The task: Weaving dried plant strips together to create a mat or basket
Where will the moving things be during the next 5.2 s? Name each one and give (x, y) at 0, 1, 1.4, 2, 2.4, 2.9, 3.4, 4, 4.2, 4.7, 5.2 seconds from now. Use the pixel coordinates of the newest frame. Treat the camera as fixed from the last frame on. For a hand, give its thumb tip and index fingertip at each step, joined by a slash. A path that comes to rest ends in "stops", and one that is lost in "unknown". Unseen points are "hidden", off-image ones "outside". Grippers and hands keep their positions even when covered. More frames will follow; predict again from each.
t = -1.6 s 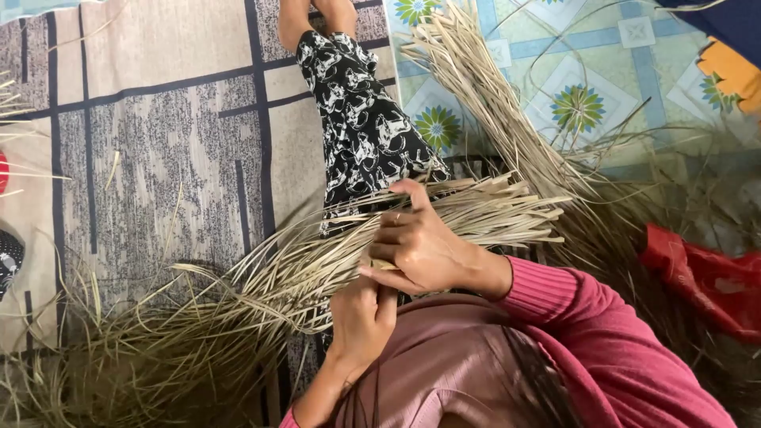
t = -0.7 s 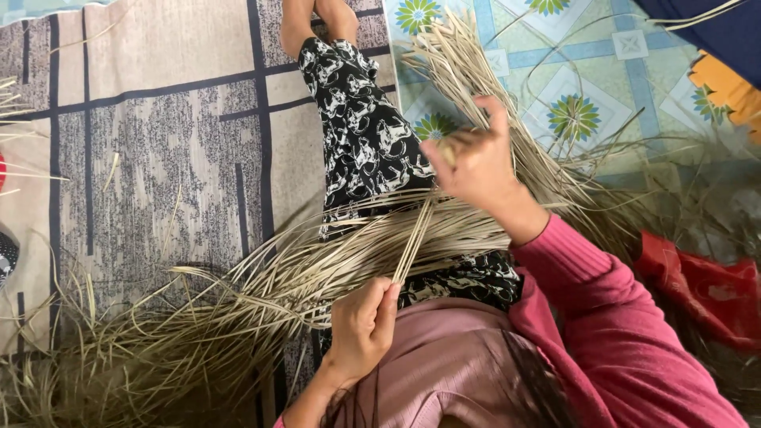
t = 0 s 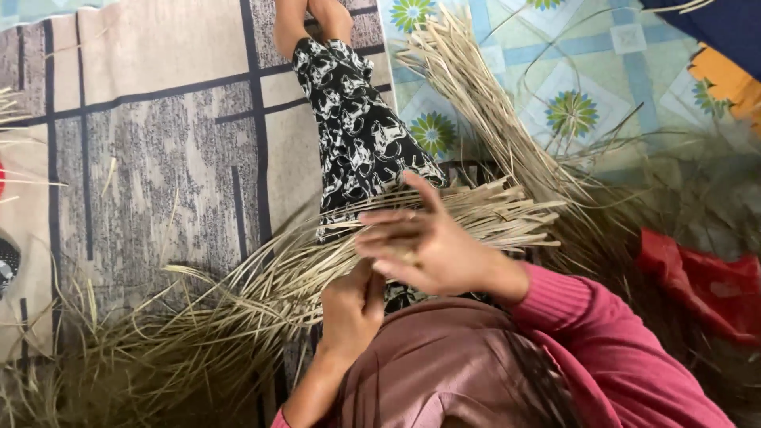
flat bamboo scraper stick: (402, 254) (579, 107) (425, 238) (423, 264) (402, 242) (354, 250) (371, 234) (406, 151) (451, 112) (545, 93) (396, 233)
small bunch of dried plant strips: (376, 262) (366, 218) (304, 258) (316, 262) (378, 252) (363, 260) (379, 248) (405, 232) (421, 224) (397, 215) (391, 252)
left hand: (378, 277)/(382, 271) (346, 267)/(348, 267) (375, 254)/(376, 254) (381, 270)/(384, 255) (380, 262)/(378, 262) (365, 255)/(376, 267) (375, 254)/(381, 248) (398, 276)/(404, 279) (403, 289)/(406, 294) (371, 252)/(383, 260) (389, 265)/(389, 253)
right hand: (377, 267)/(365, 257) (584, 54)/(567, 100) (368, 197)/(371, 229) (356, 241)/(387, 258) (357, 231)/(405, 240) (351, 246)/(374, 240) (353, 234)/(377, 230) (391, 136)/(423, 173) (435, 95)/(460, 138) (551, 38)/(534, 77) (382, 240)/(408, 260)

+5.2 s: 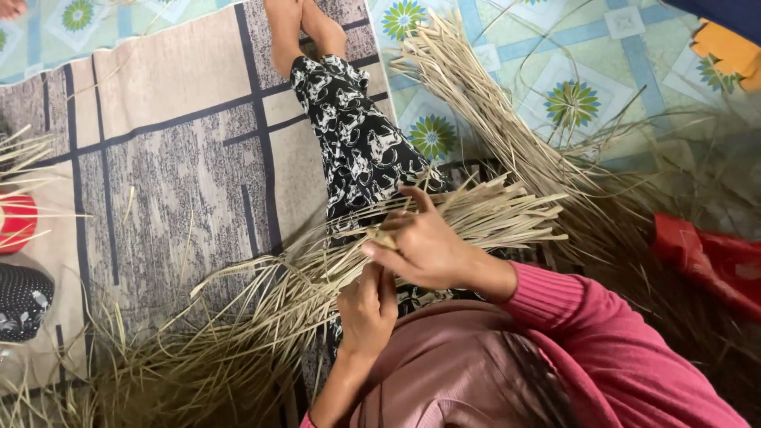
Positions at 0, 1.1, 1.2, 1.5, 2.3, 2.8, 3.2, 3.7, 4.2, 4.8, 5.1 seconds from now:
flat bamboo scraper stick: (383, 240) (516, 85) (525, 113) (464, 212) (412, 259) (397, 260) (381, 235) (462, 163) (523, 147) (396, 218) (496, 151)
small bunch of dried plant strips: (383, 259) (408, 230) (388, 231) (388, 227) (381, 218) (366, 225) (379, 250) (402, 248) (357, 239) (381, 255) (386, 242)
left hand: (385, 272)/(384, 260) (385, 288)/(388, 293) (372, 281)/(377, 286) (376, 267)/(379, 274) (378, 262)/(387, 268) (377, 264)/(377, 266) (392, 283)/(388, 293) (394, 304)/(389, 317) (357, 279)/(361, 292) (382, 292)/(381, 305) (373, 296)/(372, 312)
right hand: (368, 249)/(399, 265) (507, 61)/(507, 97) (524, 60)/(516, 93) (443, 186)/(432, 194) (377, 248)/(410, 270) (367, 255)/(392, 270) (365, 231)/(392, 249) (435, 131)/(445, 143) (539, 85)/(510, 137) (381, 205)/(410, 222) (474, 104)/(488, 141)

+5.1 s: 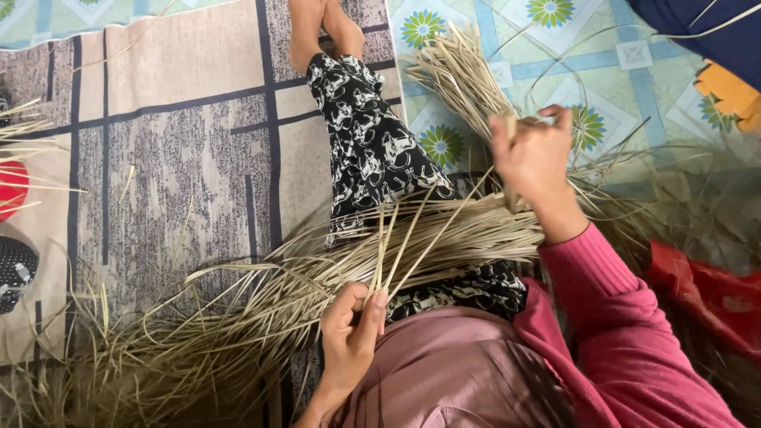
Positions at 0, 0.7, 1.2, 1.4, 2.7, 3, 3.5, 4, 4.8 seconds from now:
flat bamboo scraper stick: (511, 160) (423, 303) (416, 234) (498, 160) (417, 240) (519, 150) (435, 266) (418, 245) (500, 302)
small bunch of dried plant strips: (398, 244) (409, 215) (408, 282) (433, 240) (408, 273) (443, 227) (420, 204) (407, 265) (381, 202)
left hand: (383, 298)/(381, 314) (408, 295)/(404, 296) (403, 300)/(408, 310) (392, 308)/(397, 313) (405, 284)/(409, 290) (391, 297)/(397, 299) (405, 274)/(396, 264) (406, 287)/(407, 281) (371, 241)/(384, 248)
right hand: (494, 112)/(503, 150) (396, 322)/(373, 276) (390, 225)/(430, 252) (479, 125)/(486, 160) (396, 236)/(421, 256) (510, 102)/(509, 140) (409, 258)/(379, 261) (395, 235)/(410, 252) (473, 319)/(412, 285)

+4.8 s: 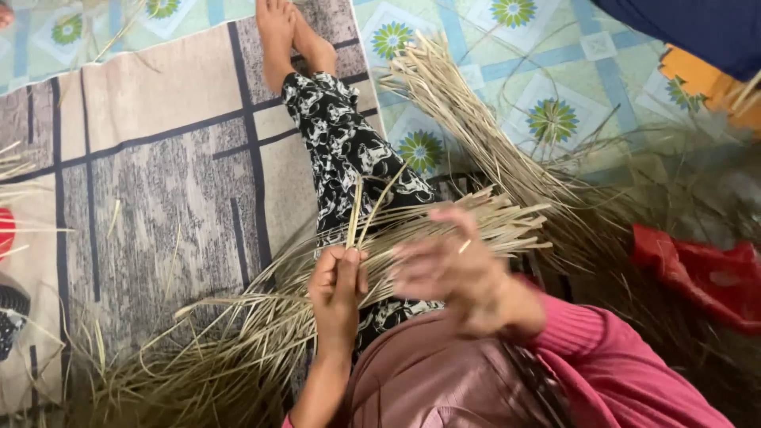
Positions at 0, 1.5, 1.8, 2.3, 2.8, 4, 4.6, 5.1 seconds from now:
flat bamboo scraper stick: (478, 307) (410, 271) (426, 223) (550, 166) (402, 312) (592, 123) (438, 248) (629, 116)
small bunch of dried plant strips: (360, 216) (385, 279) (396, 283) (248, 252) (366, 226) (327, 223) (405, 279) (377, 264)
left hand: (353, 255)/(366, 262) (389, 294)/(390, 291) (384, 313)/(389, 325) (246, 293)/(259, 287) (361, 293)/(381, 273) (325, 291)/(338, 286) (394, 292)/(402, 295) (325, 300)/(330, 297)
right hand: (452, 326)/(393, 295) (381, 286)/(382, 284) (404, 216)/(427, 246) (586, 115)/(554, 137) (382, 345)/(339, 292) (682, 82)/(618, 113) (407, 242)/(422, 244) (635, 56)/(605, 98)

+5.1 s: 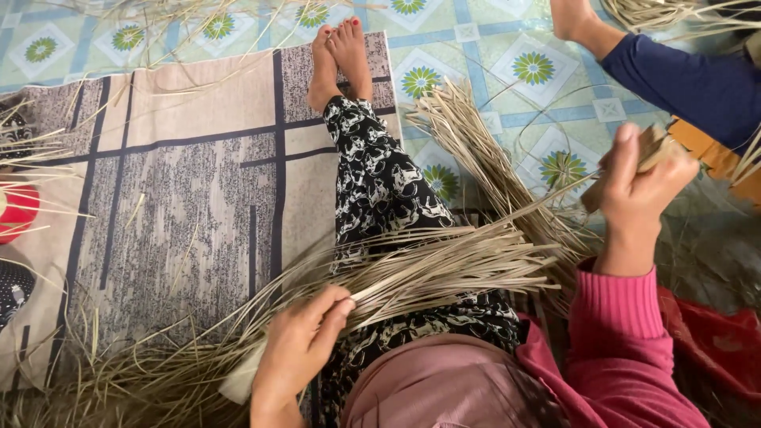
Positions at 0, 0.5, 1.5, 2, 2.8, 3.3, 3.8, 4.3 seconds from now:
flat bamboo scraper stick: (628, 169) (434, 246) (444, 260) (396, 273) (449, 188) (608, 127) (410, 266) (398, 299)
small bunch of dried plant strips: (398, 277) (382, 265) (383, 253) (389, 288) (410, 271) (297, 229) (351, 259) (358, 263)
left hand: (345, 306)/(350, 303) (385, 282)/(389, 281) (368, 267)/(372, 280) (384, 306)/(383, 313) (378, 336)/(384, 350) (61, 384)/(73, 370) (383, 273)/(390, 269) (382, 277)/(398, 275)
right hand: (633, 121)/(607, 153) (402, 250)/(395, 241) (416, 282)/(433, 201) (375, 272)/(398, 284) (430, 175)/(444, 204) (602, 106)/(595, 125) (397, 272)/(413, 289) (406, 290)/(399, 292)

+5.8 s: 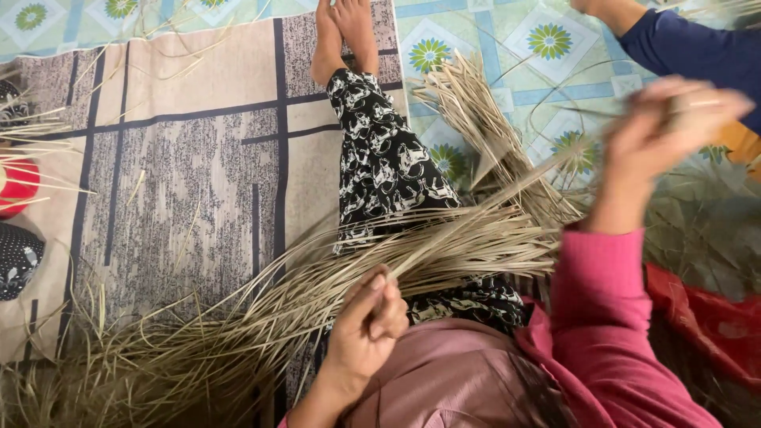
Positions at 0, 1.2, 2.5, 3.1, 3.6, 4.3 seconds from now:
flat bamboo scraper stick: (675, 113) (389, 264) (467, 174) (548, 109) (406, 269) (510, 139)
small bunch of dried plant strips: (440, 238) (390, 279) (443, 256) (443, 229) (407, 285) (447, 244)
left hand: (385, 283)/(398, 282) (392, 292)/(386, 305) (436, 312)/(439, 325) (389, 297)/(404, 318) (406, 307)/(409, 319) (393, 333)/(407, 346)
right hand: (651, 91)/(626, 102) (375, 266)/(401, 270) (451, 156)/(464, 191) (523, 99)/(532, 133) (386, 271)/(415, 283) (502, 121)/(507, 142)

